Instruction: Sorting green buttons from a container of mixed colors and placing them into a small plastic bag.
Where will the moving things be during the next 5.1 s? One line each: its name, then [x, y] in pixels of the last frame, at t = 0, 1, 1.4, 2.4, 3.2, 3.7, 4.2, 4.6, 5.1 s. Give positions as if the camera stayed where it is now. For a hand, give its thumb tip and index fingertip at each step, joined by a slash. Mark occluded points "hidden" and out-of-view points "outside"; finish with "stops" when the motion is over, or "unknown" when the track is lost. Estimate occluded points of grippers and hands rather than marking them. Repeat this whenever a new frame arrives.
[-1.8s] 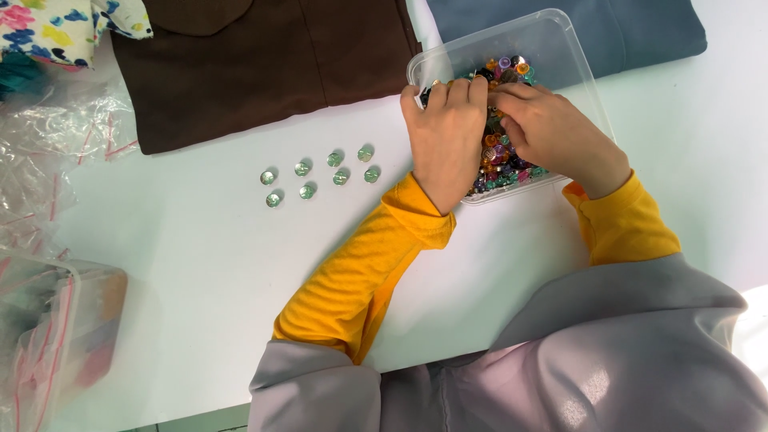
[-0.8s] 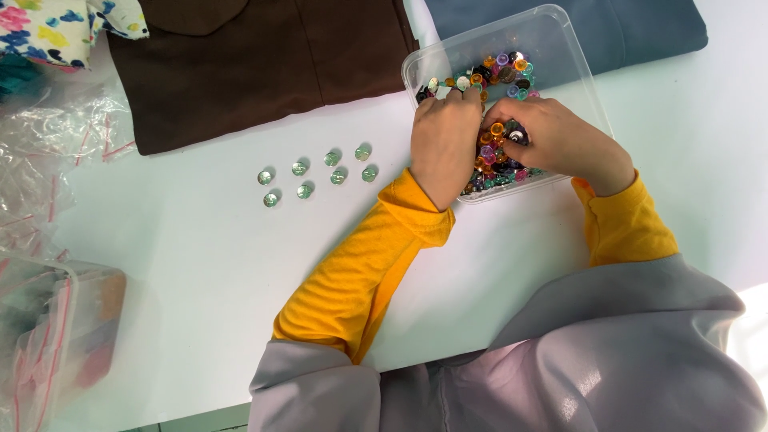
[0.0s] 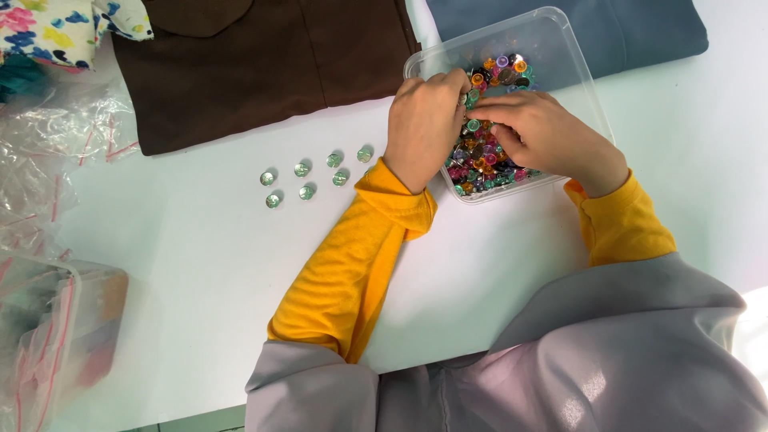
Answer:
small clear zip bag: hidden hidden hidden hidden [133, 158] [120, 196] [227, 227] [237, 228] [226, 217]
pale green button: [463, 98] [271, 170] [205, 210] hidden hidden hidden hidden hidden hidden
pale green button: hidden [351, 184] [231, 191] hidden [234, 189] stops
left hand: [450, 101]/[457, 97] [281, 178]/[268, 164] [213, 213]/[202, 201] [231, 218]/[219, 206] [147, 176]/[126, 159] [116, 194]/[109, 192] [239, 219]/[213, 211] [249, 226]/[214, 201] [237, 215]/[203, 189]
right hand: [498, 127]/[468, 116] [355, 182]/[335, 180] [234, 186]/[230, 189] [214, 180]/[211, 179] [160, 163]/[152, 155] [133, 187]/[134, 187] [252, 213]/[249, 210] [256, 209]/[257, 208] [250, 213]/[249, 202]

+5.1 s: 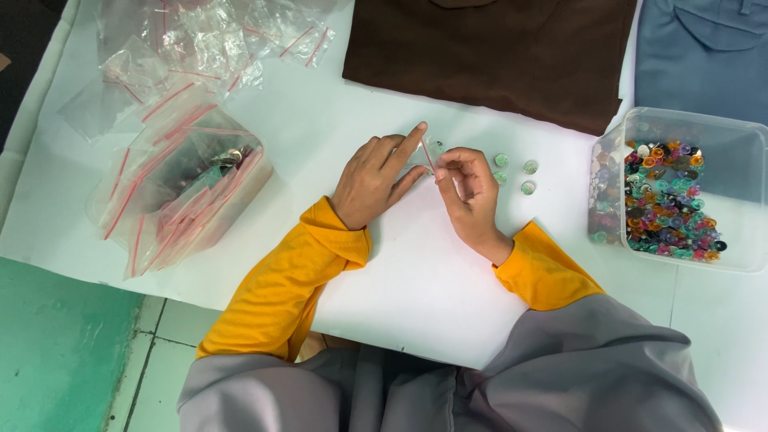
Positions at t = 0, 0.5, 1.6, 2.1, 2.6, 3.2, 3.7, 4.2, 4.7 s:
small clear zip bag: [418, 161] [423, 165] [400, 158] [374, 141] [366, 167] [384, 193] [386, 195] [359, 133] [393, 197]
pale green button: [410, 141] [410, 141] [410, 141] [401, 148] [432, 161] [411, 182] hidden hidden hidden
left hand: [421, 163]/[424, 128] [424, 167]/[434, 141] [414, 164]/[413, 124] [365, 125]/[391, 113] [367, 134]/[402, 149] [393, 176]/[415, 198] [393, 179]/[419, 191] [330, 110]/[375, 98] [394, 172]/[424, 181]
right hand: [440, 168]/[445, 158] [429, 174]/[439, 170] [428, 188]/[425, 154] [407, 173]/[395, 159] [431, 167]/[427, 152] [419, 184]/[411, 173] [428, 184]/[409, 161] [429, 179]/[414, 165] [447, 158]/[449, 145]

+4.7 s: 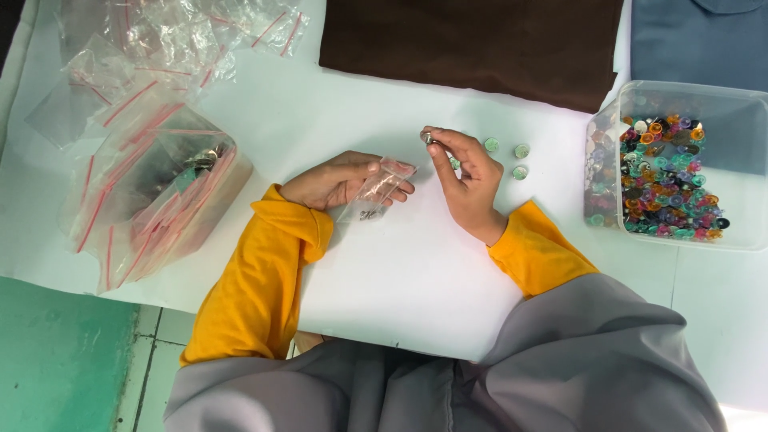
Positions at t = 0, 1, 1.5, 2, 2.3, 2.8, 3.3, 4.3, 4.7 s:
small clear zip bag: [378, 191] [411, 97] [432, 161] [436, 173] [437, 175] [440, 177] [416, 115] [368, 101] [437, 167]
pale green button: [458, 141] [458, 141] [493, 143] [473, 154] [462, 160] hidden hidden hidden hidden
pale green button: [455, 162] hidden hidden hidden hidden [472, 165] hidden hidden hidden
left hand: [377, 165]/[411, 172] [393, 68]/[434, 67] [428, 140]/[464, 145] [435, 162]/[463, 170] [437, 162]/[464, 172] [443, 173]/[471, 168] [384, 95]/[443, 84] [342, 76]/[394, 72] [439, 145]/[471, 161]
right hand: [432, 147]/[433, 134] [456, 170]/[449, 140] [489, 151]/[499, 132] [469, 169]/[458, 158] [468, 167]/[465, 153] [468, 166]/[470, 154] [488, 158]/[490, 132] [398, 185]/[379, 174] [497, 179]/[501, 173]

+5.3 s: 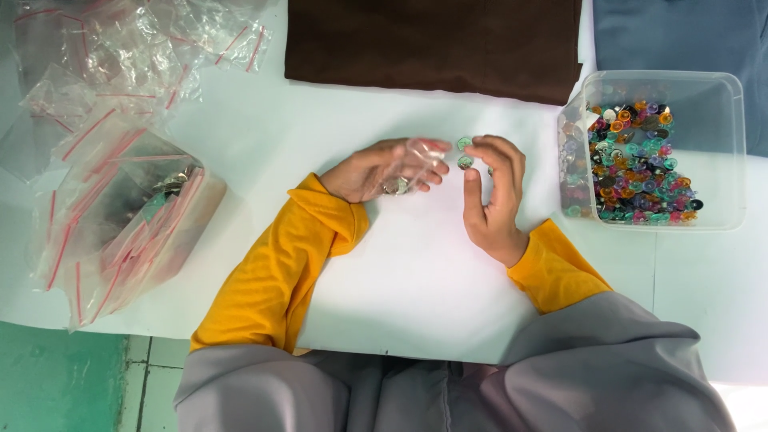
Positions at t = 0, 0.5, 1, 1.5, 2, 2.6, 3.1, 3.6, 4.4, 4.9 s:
small clear zip bag: [413, 167] [382, 123] [423, 189] [419, 178] [395, 134] [422, 200] [422, 196] [456, 158] [466, 136] [451, 135]
pale green button: [463, 144] [463, 155] [462, 169] hidden hidden hidden hidden hidden hidden hidden
pale green button: [494, 150] [494, 150] [494, 150] [494, 150] [470, 164] [439, 183] hidden hidden hidden hidden
left hand: [401, 147]/[442, 147] [355, 93]/[403, 91] [421, 177]/[455, 182] [404, 153]/[453, 164] [367, 101]/[420, 108] [421, 190]/[456, 194] [423, 184]/[459, 187] [450, 170]/[458, 150] [453, 165]/[458, 156] [443, 159]/[443, 149]
right hand: [472, 170]/[467, 148] [441, 180]/[424, 169] [463, 176]/[465, 159] [491, 147]/[478, 125] [480, 183]/[466, 181] [465, 186]/[445, 187] [458, 183]/[453, 180] [475, 147]/[477, 143] [459, 165]/[453, 168] [461, 167]/[457, 152]

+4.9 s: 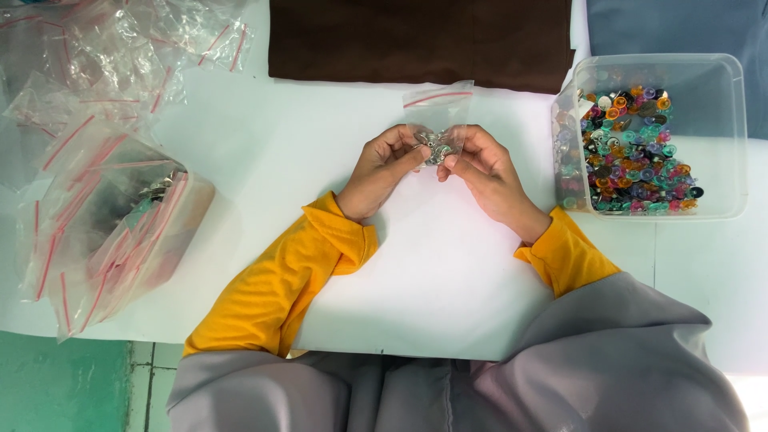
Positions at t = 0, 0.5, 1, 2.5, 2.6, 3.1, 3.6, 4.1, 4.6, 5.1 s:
small clear zip bag: [437, 125] [445, 139] [443, 149] [436, 146] [434, 145] [433, 148] [433, 156] [437, 138] [433, 161] [441, 153]
left hand: [429, 150]/[429, 140] [437, 160]/[431, 152] [428, 151]/[431, 142] [434, 150]/[430, 167] [426, 152]/[422, 168] [430, 164]/[434, 152] [426, 163]/[419, 141] [431, 164]/[429, 153] [420, 181]/[419, 162] [419, 169]/[420, 156]
right hand: [448, 157]/[444, 142] [447, 155]/[443, 144] [443, 155]/[439, 150] [446, 162]/[443, 141] [442, 168]/[441, 147] [449, 164]/[446, 154] [452, 161]/[449, 152] [459, 152]/[456, 143] [448, 166]/[446, 140] [444, 195]/[436, 158]

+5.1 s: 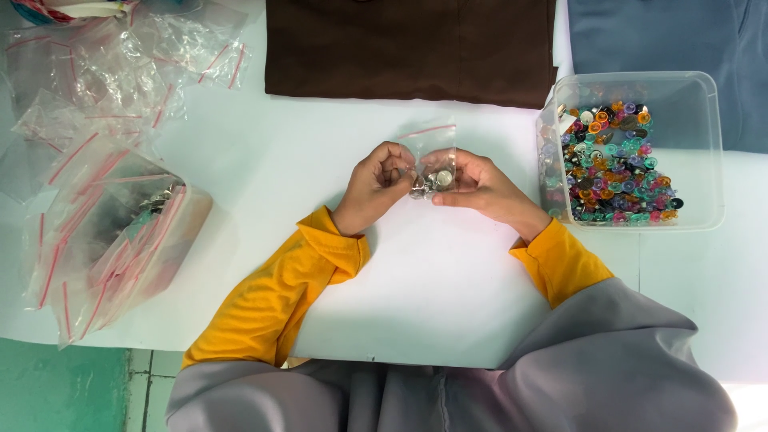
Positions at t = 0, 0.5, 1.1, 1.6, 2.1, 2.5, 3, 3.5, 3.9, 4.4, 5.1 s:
small clear zip bag: [431, 161] [424, 153] [421, 153] [429, 159] [426, 170] [435, 154] [438, 169] [435, 156] [435, 154] [419, 179] [424, 187]
left hand: [410, 176]/[411, 164] [414, 174]/[411, 164] [419, 182]/[416, 171] [423, 183]/[414, 175] [419, 178]/[415, 179] [427, 181]/[426, 167] [425, 180]/[428, 163] [430, 189]/[426, 180] [426, 189]/[421, 177] [414, 171]/[417, 169] [408, 159]/[406, 159]
right hand: [433, 201]/[426, 166] [433, 190]/[425, 169] [433, 196]/[427, 162] [442, 172]/[431, 165] [441, 172]/[438, 173] [445, 165]/[438, 162] [445, 172]/[454, 170] [439, 176]/[435, 161] [438, 175]/[438, 168] [434, 183]/[431, 172] [447, 163]/[448, 163]

